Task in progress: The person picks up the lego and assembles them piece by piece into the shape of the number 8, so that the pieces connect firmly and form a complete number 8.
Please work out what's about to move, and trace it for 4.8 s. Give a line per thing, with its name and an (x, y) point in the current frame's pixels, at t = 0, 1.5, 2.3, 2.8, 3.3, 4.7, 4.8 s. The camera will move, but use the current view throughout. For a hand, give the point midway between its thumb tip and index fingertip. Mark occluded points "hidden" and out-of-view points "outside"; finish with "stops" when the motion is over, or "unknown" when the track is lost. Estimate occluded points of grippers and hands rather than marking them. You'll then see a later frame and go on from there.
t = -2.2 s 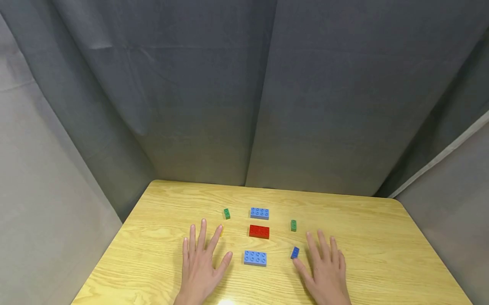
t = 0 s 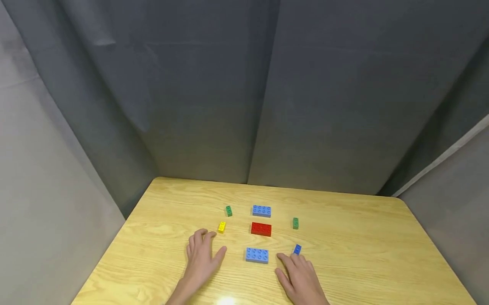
small yellow brick: (222, 227) (222, 227) (222, 227) (222, 227) (224, 228) (229, 237) (229, 238)
left hand: (229, 239) (234, 226) (234, 227) (234, 228) (235, 228) (239, 237) (240, 238)
right hand: (281, 259) (265, 252) stops

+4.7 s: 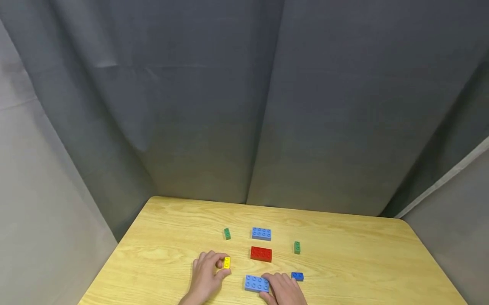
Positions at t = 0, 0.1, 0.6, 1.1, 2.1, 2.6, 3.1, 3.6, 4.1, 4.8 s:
small yellow brick: (227, 263) (227, 263) (231, 266) (237, 270) (247, 277) stops
left hand: (238, 261) (239, 262) (242, 264) (248, 267) (259, 275) stops

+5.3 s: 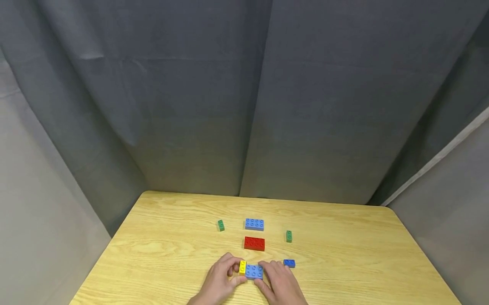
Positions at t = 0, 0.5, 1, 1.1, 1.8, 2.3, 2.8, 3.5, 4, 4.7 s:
small dark blue brick: (290, 263) (290, 263) (290, 263) (290, 263) (288, 262) (286, 262) (283, 258) (280, 259) (278, 259) (276, 260)
right hand: (262, 267) (279, 259) (286, 258) (288, 258) (290, 257) (291, 259) (288, 255) (285, 256) (282, 257) (280, 257)

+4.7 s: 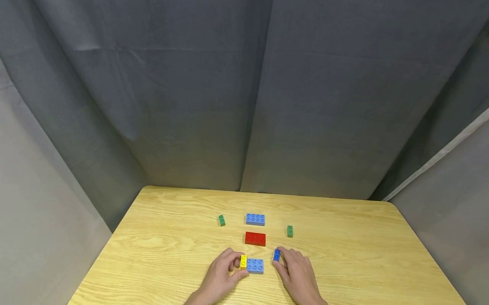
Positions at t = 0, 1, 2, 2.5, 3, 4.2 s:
small dark blue brick: (277, 255) (271, 256) (265, 262) stops
right hand: (281, 253) (275, 252) (268, 259) stops

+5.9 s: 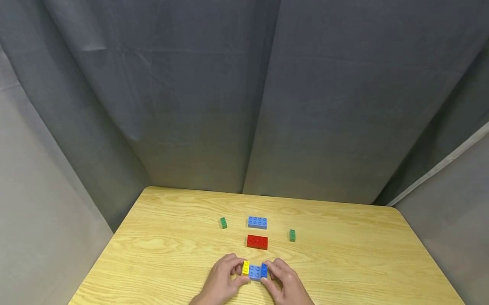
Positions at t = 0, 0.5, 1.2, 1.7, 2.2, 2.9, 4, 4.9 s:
large light blue brick: (255, 273) (255, 273) (256, 272) (257, 267) (257, 267) (256, 268) (260, 260) (260, 256)
small yellow brick: (245, 268) (245, 268) (246, 268) (249, 263) (249, 263) (248, 262) (251, 255) (252, 252)
small dark blue brick: (264, 270) (264, 271) (265, 270) (266, 264) (267, 264) (265, 266) (268, 257) (269, 254)
left hand: (257, 268) (257, 268) (257, 267) (255, 261) (249, 251) (258, 239) (257, 239) (255, 234)
right hand: (267, 267) (268, 268) (267, 267) (270, 261) (270, 260) (269, 262) (272, 255) (273, 253)

